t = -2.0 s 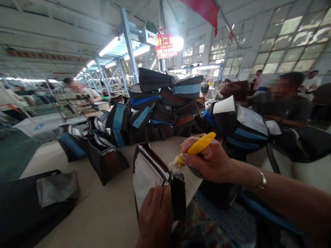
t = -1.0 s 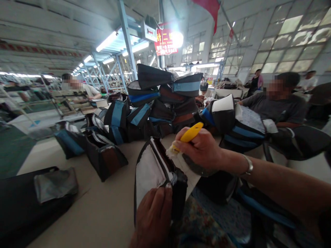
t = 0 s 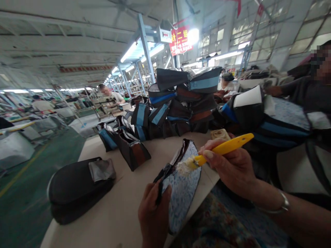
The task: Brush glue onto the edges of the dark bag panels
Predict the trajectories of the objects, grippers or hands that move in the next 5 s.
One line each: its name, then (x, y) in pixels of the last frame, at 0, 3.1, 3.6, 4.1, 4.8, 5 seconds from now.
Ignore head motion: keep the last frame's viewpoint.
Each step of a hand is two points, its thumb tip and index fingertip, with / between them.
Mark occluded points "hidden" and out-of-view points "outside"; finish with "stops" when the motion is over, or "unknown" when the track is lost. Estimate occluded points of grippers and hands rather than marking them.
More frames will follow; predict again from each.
yellow-handled glue brush: (216, 152) hidden hidden (278, 151) (220, 151) (206, 154)
dark bag panel with patterned lining: (178, 183) (109, 164) stops
dark bag panel with brown stripe: (82, 188) (50, 200) (102, 190) (166, 178) (190, 167) (192, 166)
left hand: (168, 188)/(167, 185) (84, 192)/(79, 192) unknown

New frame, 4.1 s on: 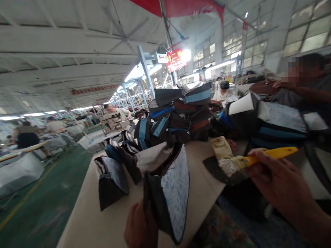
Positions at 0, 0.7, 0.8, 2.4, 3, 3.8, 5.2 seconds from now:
yellow-handled glue brush: (257, 158) (207, 161) (196, 165) (229, 154) (233, 158) (218, 145) (192, 154)
dark bag panel with brown stripe: (167, 189) (186, 179) (187, 178) hidden hidden (188, 176) (189, 178)
left hand: (144, 210)/(147, 205) (186, 181)/(187, 176) (187, 180)/(189, 176) unknown
right hand: (261, 152)/(256, 156) (198, 165)/(198, 164) (191, 170)/(193, 170) (224, 156)/(227, 156) (229, 161)/(228, 162) (210, 148)/(215, 151) (190, 162)/(201, 162)

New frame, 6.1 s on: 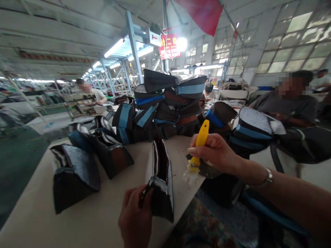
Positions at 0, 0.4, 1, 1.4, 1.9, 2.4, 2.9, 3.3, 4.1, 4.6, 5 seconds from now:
yellow-handled glue brush: (199, 147) (197, 162) (172, 163) (167, 166) (223, 131) (229, 143) (219, 155) (198, 168) (209, 157) (189, 165) (182, 154)
dark bag panel with brown stripe: (160, 178) (158, 182) (162, 207) (160, 206) (156, 194) (164, 176) (169, 166) (174, 178) (173, 177) stops
left hand: (150, 191)/(145, 190) (173, 207)/(154, 200) (154, 182)/(151, 180) (149, 183)/(147, 181) (138, 178)/(137, 175) unknown
right hand: (190, 151)/(195, 156) (192, 157)/(194, 160) (163, 165)/(163, 166) (158, 172)/(157, 173) (208, 131)/(208, 132) (231, 138)/(232, 143) (218, 151)/(217, 152) (191, 170)/(191, 170) (198, 162)/(200, 164) (182, 166)/(188, 169) (176, 163)/(183, 166)

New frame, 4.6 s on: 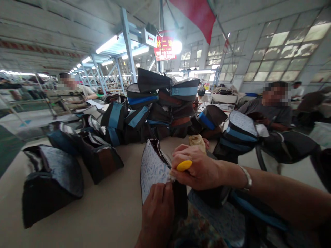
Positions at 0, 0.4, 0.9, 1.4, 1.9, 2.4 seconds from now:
yellow-handled glue brush: (181, 167) (174, 156) (168, 159) (187, 135) (182, 158) (176, 158)
dark bag panel with brown stripe: (162, 179) (162, 180) (161, 182) (155, 182) (147, 187) (150, 193)
left hand: (169, 190)/(172, 185) (172, 190)/(175, 185) (172, 198)/(175, 193) (145, 200)/(148, 196) (148, 222)/(131, 220) (137, 192)/(133, 190)
right hand: (174, 169)/(179, 171) (167, 165)/(174, 168) (163, 165)/(171, 166) (178, 135)/(180, 140) (179, 154)/(181, 157) (165, 160)/(165, 166)

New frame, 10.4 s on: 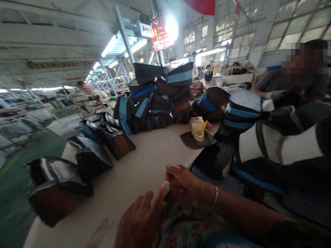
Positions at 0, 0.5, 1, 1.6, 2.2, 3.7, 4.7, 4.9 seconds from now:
small white scrap: hidden (166, 185) (166, 178) (168, 180) (168, 182) (166, 177) (172, 173) (174, 174)
left hand: (156, 203)/(164, 186) (141, 212)/(156, 196) (149, 210)/(163, 193) (143, 211)/(159, 191) (146, 211)/(165, 189) (136, 193)/(158, 181) (124, 198)/(150, 183) (111, 205)/(138, 181)
right hand: (167, 165)/(166, 179) (154, 192)/(156, 187) (157, 183)/(164, 190) (158, 188)/(157, 190) (159, 189)/(163, 190) (157, 178)/(162, 183) (162, 173)/(167, 183) (164, 175)/(170, 186)

